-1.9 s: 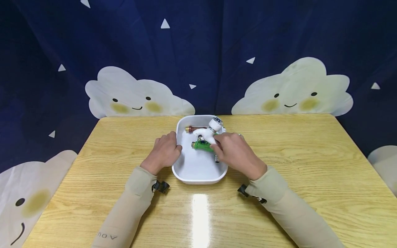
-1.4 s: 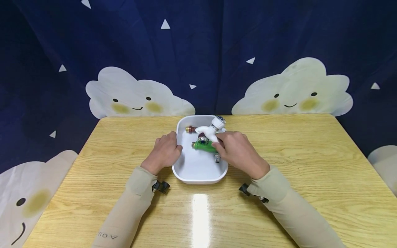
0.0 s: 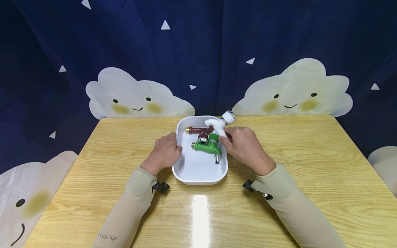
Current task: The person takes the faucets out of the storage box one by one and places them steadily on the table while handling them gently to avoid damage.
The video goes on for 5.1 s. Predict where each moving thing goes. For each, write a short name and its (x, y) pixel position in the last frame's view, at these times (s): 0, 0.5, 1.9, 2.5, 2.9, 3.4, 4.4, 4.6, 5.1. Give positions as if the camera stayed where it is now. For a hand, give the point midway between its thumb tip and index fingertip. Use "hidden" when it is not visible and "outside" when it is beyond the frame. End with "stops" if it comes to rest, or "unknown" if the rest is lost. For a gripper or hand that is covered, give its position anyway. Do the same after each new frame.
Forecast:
white plastic faucet: (220, 125) (222, 124) (231, 121) (235, 120) (238, 120) (242, 121) (246, 125) (247, 126) (247, 129)
right hand: (224, 138) (226, 135) (234, 134) (238, 133) (241, 134) (244, 134) (249, 137) stops

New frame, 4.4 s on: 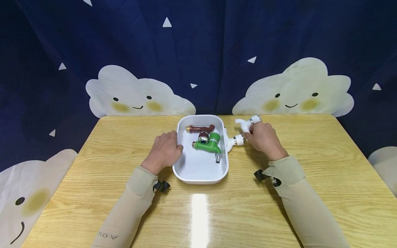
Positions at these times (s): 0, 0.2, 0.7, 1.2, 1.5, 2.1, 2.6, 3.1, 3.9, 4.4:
white plastic faucet: (247, 125) (248, 125) (248, 128) (249, 130) (249, 130) (248, 132) stops

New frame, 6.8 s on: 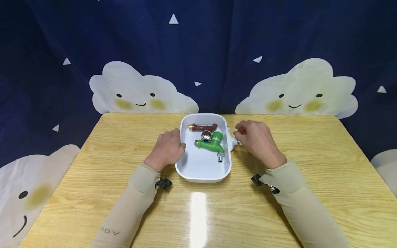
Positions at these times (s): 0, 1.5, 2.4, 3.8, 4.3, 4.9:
green plastic faucet: (214, 145) (214, 145) (211, 145) (206, 144) stops
right hand: (238, 130) (222, 139) (212, 146) stops

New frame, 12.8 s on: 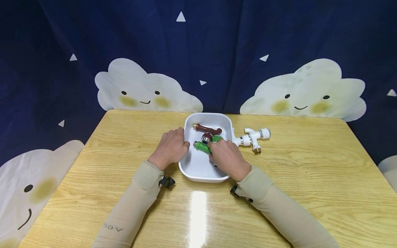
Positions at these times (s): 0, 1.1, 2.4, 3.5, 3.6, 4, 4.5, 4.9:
green plastic faucet: (208, 149) (208, 152) (209, 152) (211, 147) (212, 146) (215, 146) (218, 146) (219, 144)

